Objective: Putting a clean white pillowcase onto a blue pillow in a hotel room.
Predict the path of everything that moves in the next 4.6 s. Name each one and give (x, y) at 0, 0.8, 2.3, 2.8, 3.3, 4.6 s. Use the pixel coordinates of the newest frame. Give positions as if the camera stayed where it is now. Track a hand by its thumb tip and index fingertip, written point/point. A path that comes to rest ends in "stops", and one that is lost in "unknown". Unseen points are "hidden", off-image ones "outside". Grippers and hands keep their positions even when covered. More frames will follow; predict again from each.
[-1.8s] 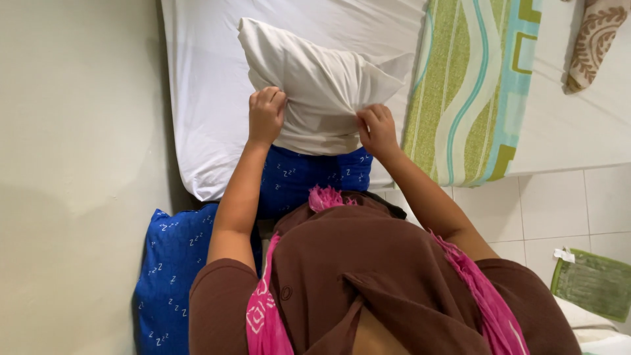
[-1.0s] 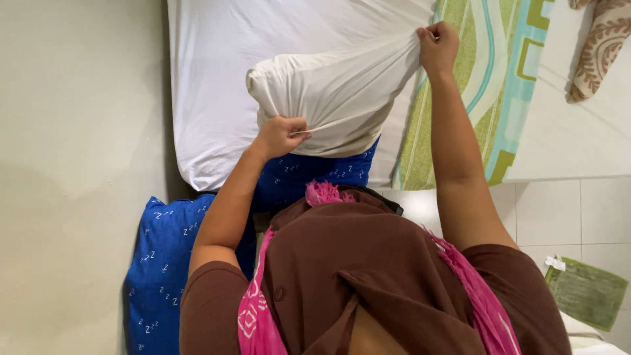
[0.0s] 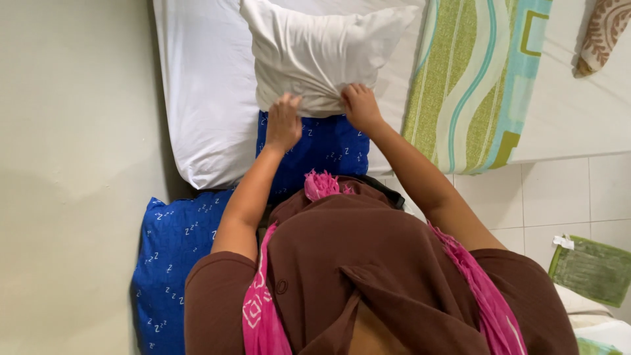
white pillowcase: (317, 59) (314, 54) (313, 58) (308, 59) (307, 59) (305, 26)
blue pillow with Z pattern: (315, 143) (314, 148) (315, 147) (319, 151) (309, 153) (308, 115)
left hand: (297, 114)/(296, 95) (297, 113)/(293, 90) (300, 134)/(294, 115) (329, 129)/(329, 117) (316, 114)/(317, 99) (311, 72)/(309, 40)
right hand: (344, 101)/(343, 96) (328, 120)/(332, 110) (343, 121)/(338, 109) (353, 130)/(376, 113) (347, 119)/(345, 119) (325, 151)/(325, 124)

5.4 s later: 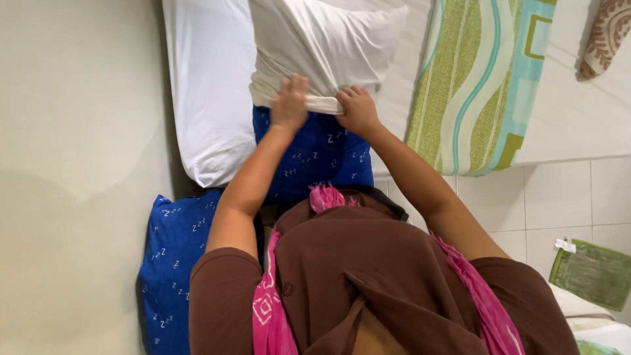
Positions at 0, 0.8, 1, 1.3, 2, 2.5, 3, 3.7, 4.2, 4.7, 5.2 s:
white pillowcase: (320, 54) (296, 57) (294, 54) (312, 59) (311, 56) (347, 12) (323, 41) (328, 37) (332, 47) (334, 61) (327, 52)
blue pillow with Z pattern: (315, 146) (313, 150) (313, 144) (315, 148) (315, 143) (358, 103) (329, 128) (338, 120) (331, 142) (339, 155) (337, 136)
left hand: (298, 98)/(302, 84) (266, 130)/(265, 116) (266, 135)/(269, 120) (288, 129)/(288, 106) (326, 146)/(296, 113) (312, 108)/(311, 94) (300, 115)/(288, 105) (335, 89)/(337, 76) (293, 110)/(294, 96) (308, 145)/(311, 132) (328, 141)/(305, 115)
right hand: (341, 109)/(339, 95) (339, 120)/(334, 105) (349, 104)/(346, 90) (341, 130)/(334, 119) (351, 129)/(355, 137) (325, 109)/(330, 105) (345, 117)/(351, 94) (365, 130)/(368, 106) (356, 116)/(349, 104) (383, 116)/(379, 110) (369, 120)/(371, 119)

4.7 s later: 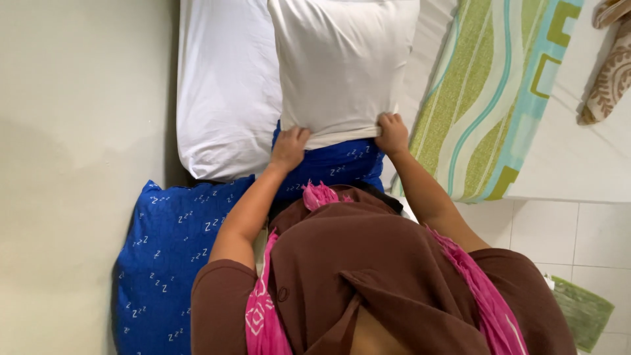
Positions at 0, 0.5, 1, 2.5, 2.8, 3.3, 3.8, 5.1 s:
white pillowcase: (341, 69) (335, 59) (365, 24) (328, 32) (331, 44) (333, 68) (357, 85) (345, 47)
blue pillow with Z pattern: (333, 163) (334, 143) (359, 99) (332, 144) (323, 148) (319, 169) (335, 175) (337, 138)
left hand: (304, 148)/(308, 136) (324, 147)/(305, 118) (327, 114)/(315, 97) (327, 122)/(336, 112) (271, 102)/(271, 83) (237, 22)/(230, 13) outside/(316, 27) (325, 106)/(328, 84)
right hand: (382, 130)/(379, 123) (368, 132)/(370, 131) (340, 102)/(349, 97) (352, 101)/(358, 89) (345, 123)/(343, 114) (348, 166)/(352, 158) (448, 39)/(458, 18) (369, 123)/(362, 108)

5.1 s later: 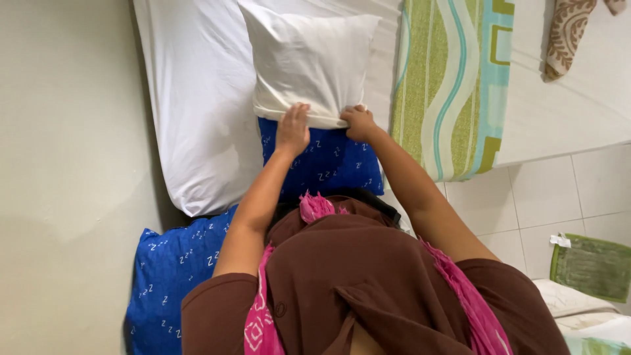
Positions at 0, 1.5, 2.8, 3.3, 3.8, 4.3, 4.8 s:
white pillowcase: (311, 67) (280, 52) (298, 43) (299, 48) (280, 82) (283, 76) (268, 56)
blue pillow with Z pattern: (323, 153) (301, 133) (311, 157) (309, 159) (311, 178) (317, 177) (353, 149)
left hand: (305, 126)/(302, 105) (261, 129)/(259, 128) (317, 120)/(321, 105) (312, 112)/(310, 109) (278, 54)/(221, 30) (257, 10)/(235, 3) outside
right hand: (350, 132)/(341, 119) (268, 153)/(268, 130) (315, 134)/(325, 106) (329, 110)/(320, 106) (310, 142)/(310, 126) (336, 133)/(335, 127) (377, 101)/(373, 96)

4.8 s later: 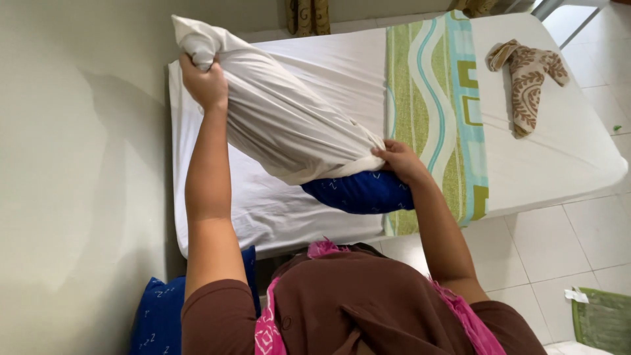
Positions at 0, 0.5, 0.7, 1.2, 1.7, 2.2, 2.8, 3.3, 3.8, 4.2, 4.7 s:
white pillowcase: (281, 113) (289, 92) (299, 100) (293, 108) (285, 109) (250, 107) (201, 110) (230, 106) (365, 134) (474, 167) (599, 262)
blue pillow with Z pattern: (355, 189) (368, 156) (349, 169) (323, 172) (305, 172) (273, 185) (243, 201) (248, 205) (305, 219) (404, 255) (502, 350)
left hand: (214, 54)/(196, 50) (221, 51)/(205, 45) (259, 94)/(229, 84) (295, 166)/(286, 154) (337, 136)/(335, 118) (282, 141)/(277, 125) (227, 152)/(224, 150) (230, 118)/(215, 111) (345, 136)/(339, 132) (478, 166)/(471, 155) (597, 273)/(584, 252)
right hand: (373, 148)/(369, 146) (361, 129)/(360, 132) (313, 167)/(318, 157) (353, 161)/(378, 151) (327, 190)/(322, 179) (299, 187)/(287, 183) (244, 157)/(237, 141) (271, 148)/(265, 142) (355, 177)/(353, 170) (484, 232)/(497, 235) (596, 334)/(584, 311)

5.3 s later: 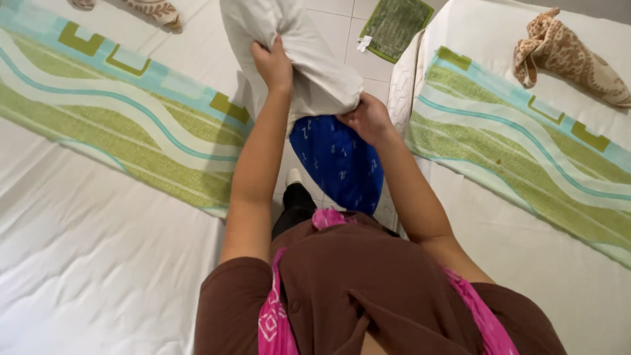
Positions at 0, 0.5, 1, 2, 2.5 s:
white pillowcase: (291, 61) outside outside outside outside
blue pillow with Z pattern: (337, 158) (337, 74) (376, 21) outside outside
left hand: (278, 37)/(269, 40) outside outside outside outside
right hand: (360, 92)/(343, 92) (369, 16)/(363, 26) outside outside outside

